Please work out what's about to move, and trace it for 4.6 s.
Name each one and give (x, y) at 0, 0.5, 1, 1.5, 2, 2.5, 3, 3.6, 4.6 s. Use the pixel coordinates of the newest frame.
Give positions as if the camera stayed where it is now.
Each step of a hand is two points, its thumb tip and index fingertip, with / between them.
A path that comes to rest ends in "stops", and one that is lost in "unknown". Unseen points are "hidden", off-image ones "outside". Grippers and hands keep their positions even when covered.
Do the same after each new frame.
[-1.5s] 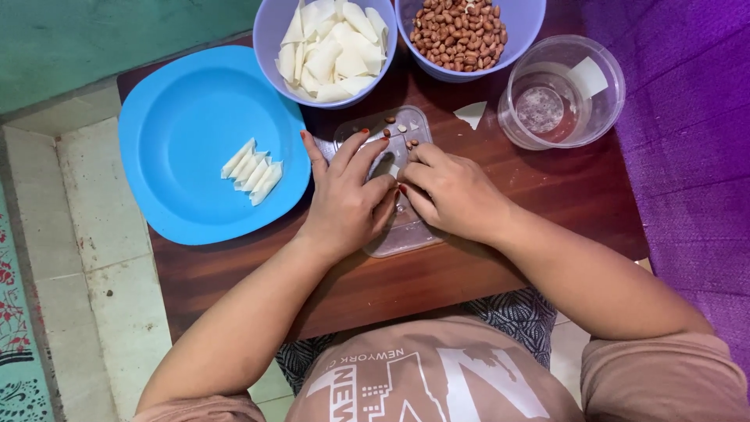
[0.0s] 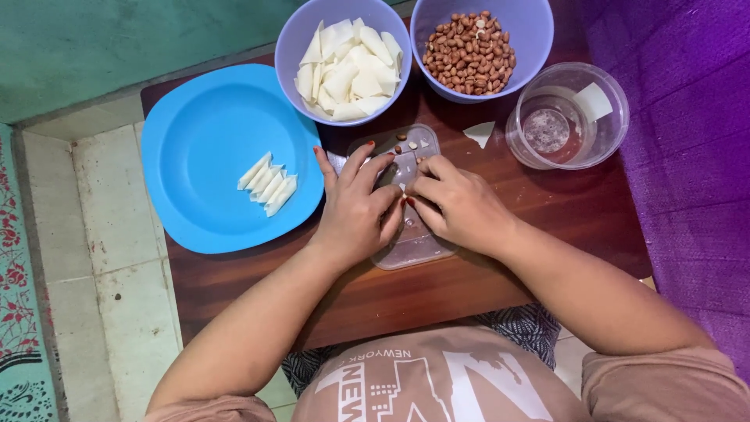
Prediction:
small white pastry wrapper: (402, 189) (403, 192) (400, 199) (402, 202) (403, 213) (400, 224) (235, 148) (244, 161) (244, 161)
left hand: (401, 195)/(397, 191) (401, 195)/(397, 188) (400, 205)/(395, 202) (410, 221)/(401, 196) (408, 219)/(405, 208) (405, 233)/(400, 224) (229, 163)/(229, 160) (229, 170)/(236, 166) (228, 168)/(233, 166)
right hand: (414, 200)/(419, 199) (413, 198)/(415, 192) (409, 202)/(408, 197) (414, 206)/(413, 202) (409, 215)/(408, 217) (405, 230)/(403, 230) (406, 220)/(394, 206) (401, 226)/(391, 211) (401, 224)/(393, 215)

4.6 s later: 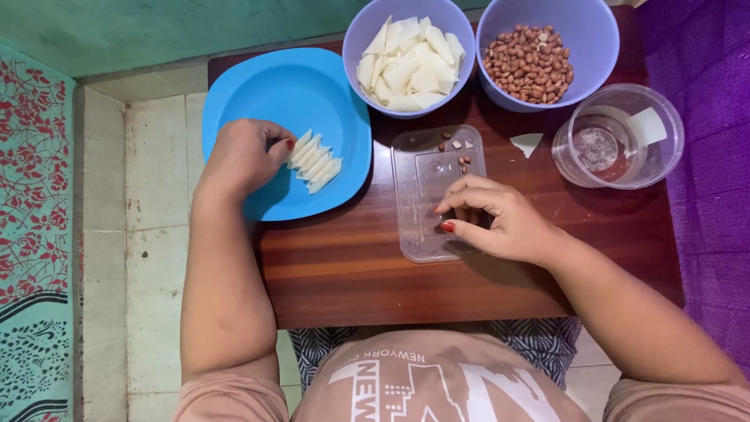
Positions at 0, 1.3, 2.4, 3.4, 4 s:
small white pastry wrapper: (299, 143) (302, 144) (450, 171) (444, 165) (437, 168)
left hand: (283, 147)/(288, 146) (296, 148)/(294, 147) (442, 185)/(446, 179) (439, 181)/(438, 175) (438, 186)/(436, 166)
right hand: (448, 225)/(441, 215) (456, 208)/(449, 201) (450, 181)/(453, 178) (460, 173)/(472, 142) (451, 182)/(458, 160)

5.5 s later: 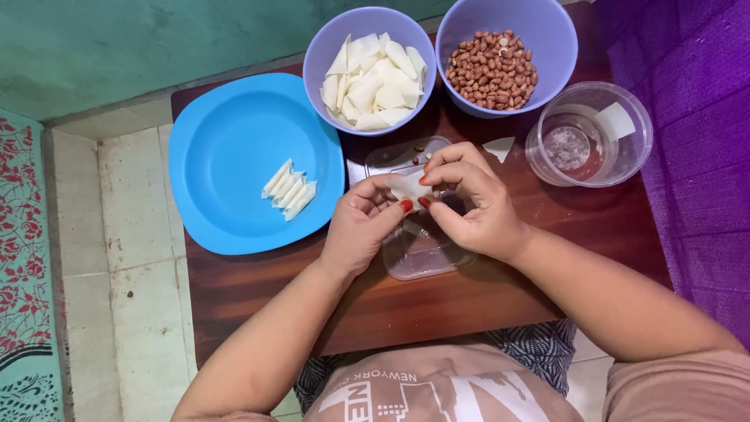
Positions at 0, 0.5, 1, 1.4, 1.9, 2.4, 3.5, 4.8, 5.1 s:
left hand: (410, 204)/(406, 179) (417, 209)/(415, 192) (408, 200)/(405, 184) (408, 200)/(399, 189) (409, 201)/(396, 179) (401, 204)/(409, 198) (414, 217)/(414, 213) stops
right hand: (422, 193)/(420, 180) (422, 204)/(420, 192) (425, 198)/(423, 189) (413, 203)/(413, 200) (414, 199)/(412, 194) (422, 210)/(429, 205) (431, 206)/(423, 207) stops

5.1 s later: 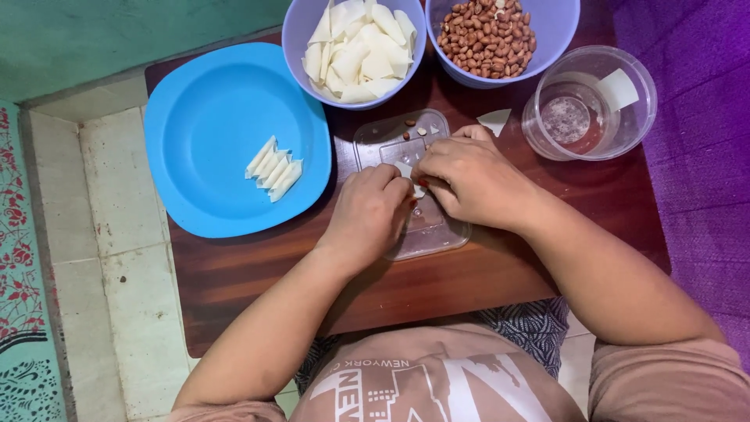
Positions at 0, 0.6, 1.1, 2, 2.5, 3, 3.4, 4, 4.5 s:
left hand: (413, 194)/(410, 190) (411, 189)/(411, 183) (411, 193)/(410, 189) (412, 187)/(411, 183) (413, 184)/(411, 183) (412, 183)/(410, 180) (409, 193)/(412, 180) (422, 206)/(410, 179) (411, 200)/(409, 180)
right hand: (429, 179)/(424, 181) (431, 181)/(424, 177) (430, 182)/(423, 179) (431, 180)/(425, 181) (428, 184)/(427, 179) (430, 179)/(425, 174) (550, 99)/(535, 87) (558, 76)/(566, 118) (573, 52)/(581, 51)

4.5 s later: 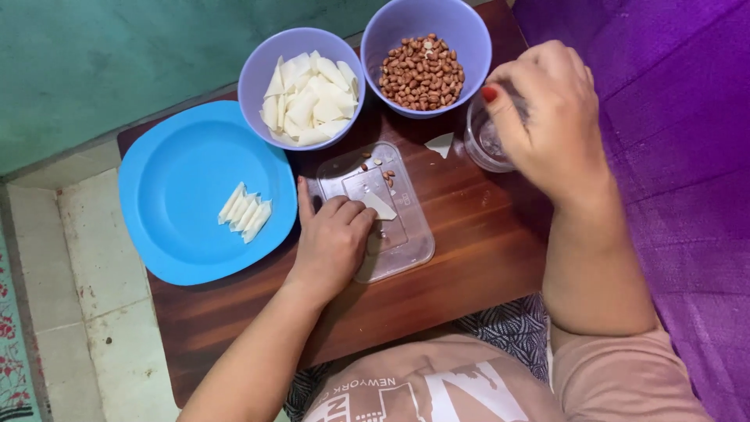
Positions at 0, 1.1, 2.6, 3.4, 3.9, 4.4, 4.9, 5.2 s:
left hand: (376, 229)/(372, 210) (367, 221)/(373, 212) (375, 218)/(376, 211) (378, 214)/(376, 212) (376, 211)/(378, 210) (380, 210)/(376, 203) (380, 206)/(376, 187) (371, 204)/(374, 189)
right hand: (485, 88)/(495, 85) (392, 200)/(380, 199) (396, 189)/(382, 196) (394, 184)/(383, 186) (396, 183)/(384, 183) (398, 181)/(386, 181) stops

